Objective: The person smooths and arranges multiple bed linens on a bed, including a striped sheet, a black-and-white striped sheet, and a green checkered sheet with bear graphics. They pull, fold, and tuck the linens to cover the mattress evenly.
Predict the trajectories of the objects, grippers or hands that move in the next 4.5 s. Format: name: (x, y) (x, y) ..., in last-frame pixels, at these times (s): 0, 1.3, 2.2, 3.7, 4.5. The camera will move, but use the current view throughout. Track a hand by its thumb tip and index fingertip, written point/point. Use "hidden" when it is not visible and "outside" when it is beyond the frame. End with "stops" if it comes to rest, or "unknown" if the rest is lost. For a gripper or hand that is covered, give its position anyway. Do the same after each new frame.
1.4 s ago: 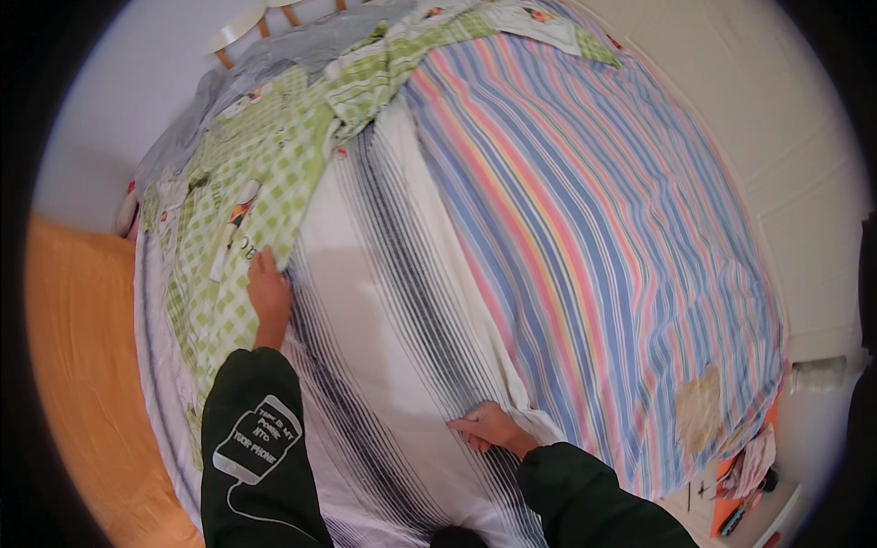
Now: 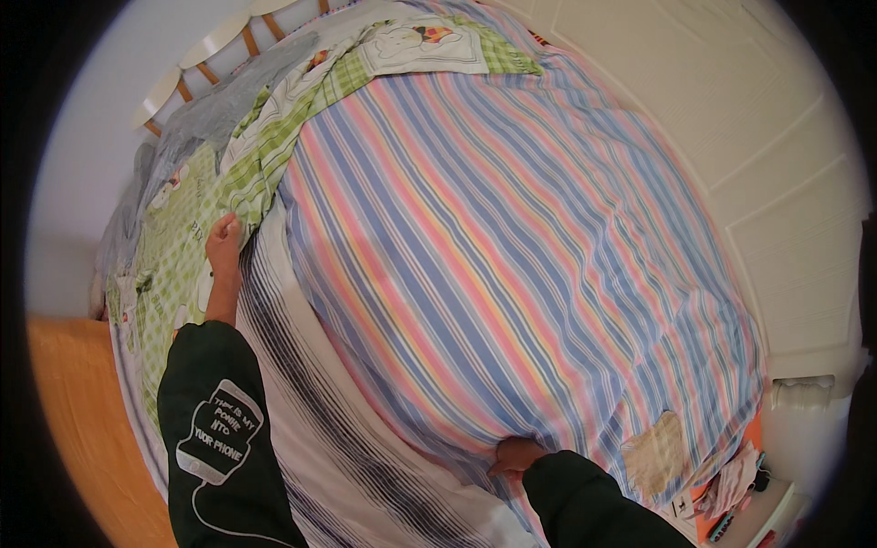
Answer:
green checkered sheet with bears: (240, 185) (282, 163) (420, 243) (369, 252) (412, 223)
left hand: (238, 223)/(229, 216) (292, 154)/(299, 153) (539, 396)/(548, 344) (391, 394)/(385, 363) (320, 412)/(317, 397)
right hand: (489, 475)/(510, 472) (484, 478)/(486, 472) (479, 475)/(485, 466) (537, 468)/(531, 458) (701, 184)/(689, 190)

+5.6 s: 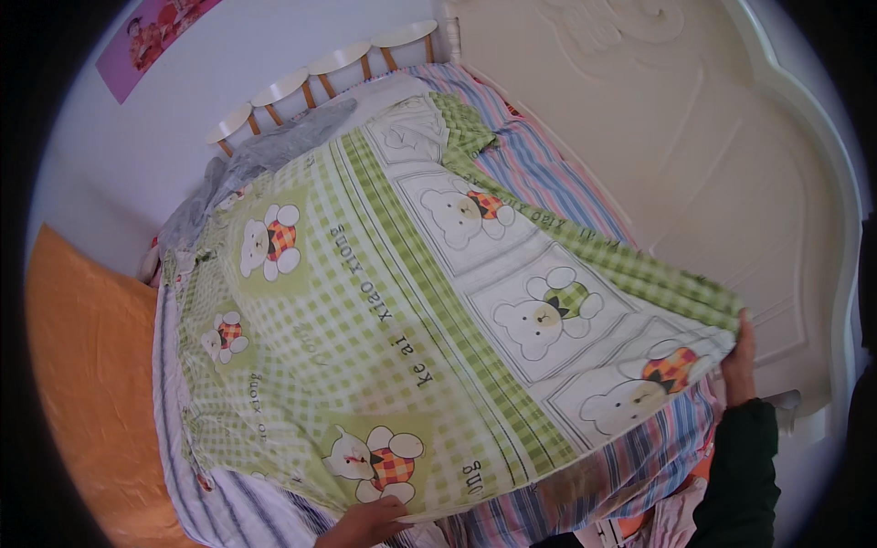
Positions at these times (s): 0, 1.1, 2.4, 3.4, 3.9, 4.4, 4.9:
green checkered sheet with bears: (377, 301) (361, 299) (297, 312) (280, 342) (244, 350) (280, 316) (305, 291)
left hand: (406, 527)/(402, 523) outside (285, 520)/(282, 512) (222, 462)/(232, 465) (168, 473)/(159, 468) (180, 528)/(174, 521) (179, 511)/(177, 509)
right hand: (743, 311)/(724, 306) (700, 406)/(693, 402) (711, 376)/(690, 375) (716, 384)/(720, 339) (741, 273)/(736, 234) (707, 374)/(708, 371) (699, 399)/(701, 392)

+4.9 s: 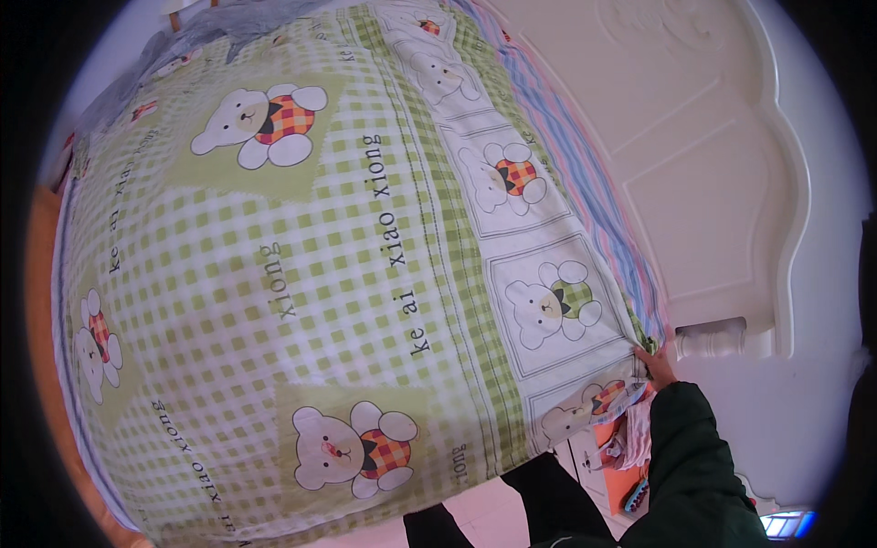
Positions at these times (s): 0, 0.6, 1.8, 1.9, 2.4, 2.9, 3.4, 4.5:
green checkered sheet with bears: (281, 205) (413, 180) (502, 141) (504, 141) (515, 196) (551, 214) (597, 133) (354, 276)
left hand: (143, 511)/(138, 508) (288, 178)/(287, 169) (494, 160)/(488, 156) (489, 154)/(486, 152) (478, 125)/(472, 132) (569, 89)/(571, 94) (596, 137)/(596, 139) (475, 469)/(477, 453)
right hand: (638, 349)/(636, 344) (647, 371)/(649, 369) (588, 406)/(581, 394) (593, 411)/(581, 403) (619, 398)/(610, 397) (670, 367)/(666, 364) (661, 368)/(656, 368) (663, 350)/(659, 353)

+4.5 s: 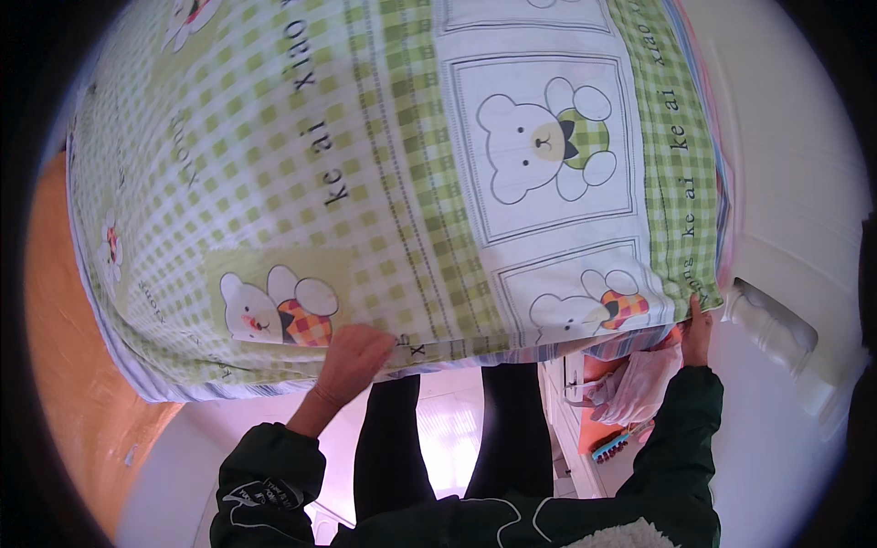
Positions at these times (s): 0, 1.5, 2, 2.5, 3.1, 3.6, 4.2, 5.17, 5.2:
green checkered sheet with bears: (315, 123) (393, 171) (398, 204) (398, 204) (370, 222) (287, 209) (207, 167) (132, 178) (126, 181)
left hand: (386, 359)/(390, 341) (394, 355)/(388, 352) (412, 376)/(405, 356) (423, 359)/(425, 344) (427, 358)/(429, 345) (435, 369)/(438, 352) (315, 431)/(311, 425) (188, 354)/(186, 351) (190, 354)/(187, 352)
right hand: (696, 294)/(690, 295) (644, 317)/(648, 307) (641, 317)/(644, 312) (624, 313)/(627, 303) (580, 338)/(583, 324) (571, 349)/(580, 317) (337, 352)/(317, 336) (235, 374)/(236, 364) (213, 372)/(214, 363)

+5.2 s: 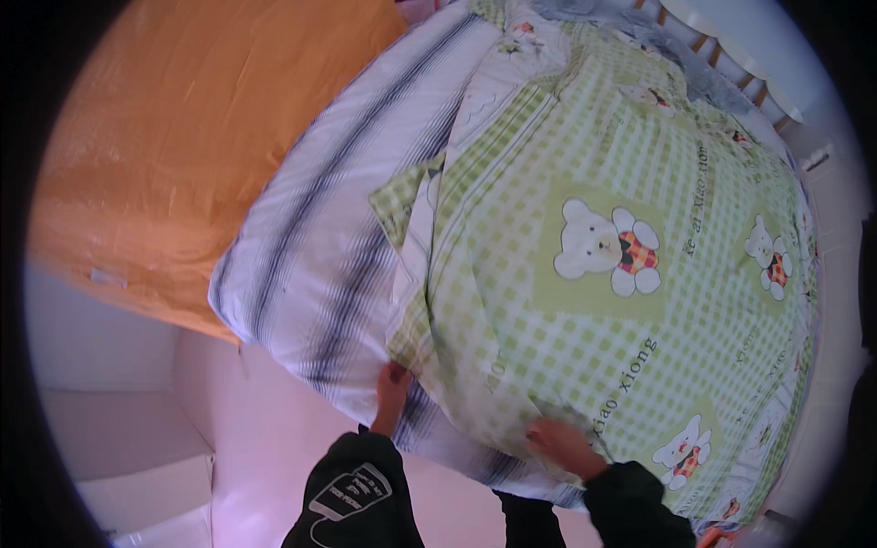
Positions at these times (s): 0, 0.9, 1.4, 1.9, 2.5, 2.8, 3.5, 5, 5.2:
green checkered sheet with bears: (644, 233) (647, 217) (621, 212) (539, 162) (504, 142) (499, 141) (513, 157) (533, 259) (530, 259)
left hand: (407, 373)/(399, 364) (412, 205)/(400, 183) (342, 168)/(349, 169) (228, 237)/(232, 239) (238, 254)/(236, 259) (236, 226)/(236, 229) (344, 132)/(341, 133) (235, 227)/(233, 234) (234, 222)/(233, 231)
right hand: (533, 449)/(537, 440) (458, 417)/(468, 391) (438, 422)/(454, 401) (346, 329)/(368, 332) (286, 301)/(296, 274) (308, 282)/(322, 260) (311, 281)/(324, 264) (406, 386)/(411, 381) (412, 413)/(412, 410)

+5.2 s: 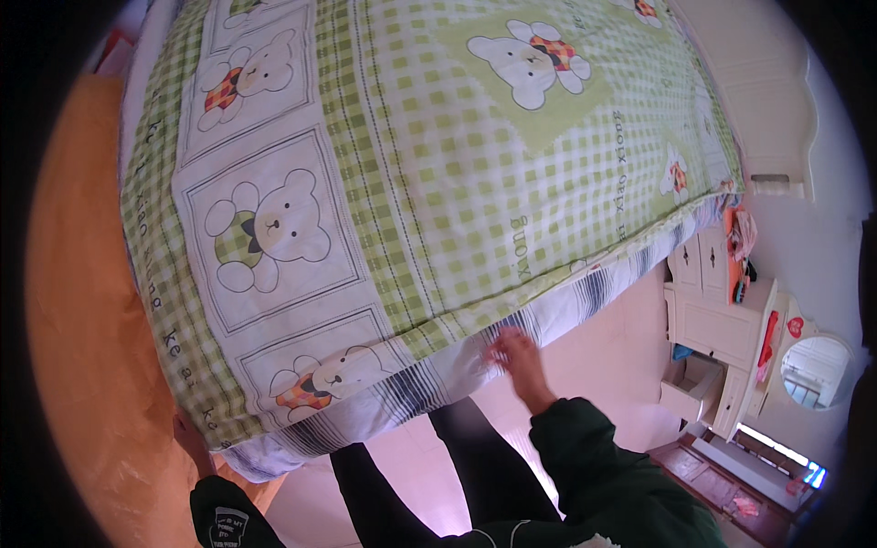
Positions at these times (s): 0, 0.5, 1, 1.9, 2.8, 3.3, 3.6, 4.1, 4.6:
green checkered sheet with bears: (452, 123) (459, 117) (456, 104) (408, 70) stops
left hand: (179, 408)/(187, 413) (173, 396)/(176, 385) (178, 397)/(184, 391) (233, 396)/(215, 387) (257, 395)/(228, 373) (258, 395)/(233, 376) (255, 396)/(234, 376) (250, 396)/(230, 377) (243, 411)/(238, 393)
right hand: (506, 333)/(500, 332) (559, 282)/(557, 286) (551, 266)/(548, 272) (330, 343)/(343, 307) (340, 333)/(353, 296) (349, 334)/(359, 295) (348, 335)/(362, 293) (340, 337)/(354, 296) (348, 346)/(357, 310)

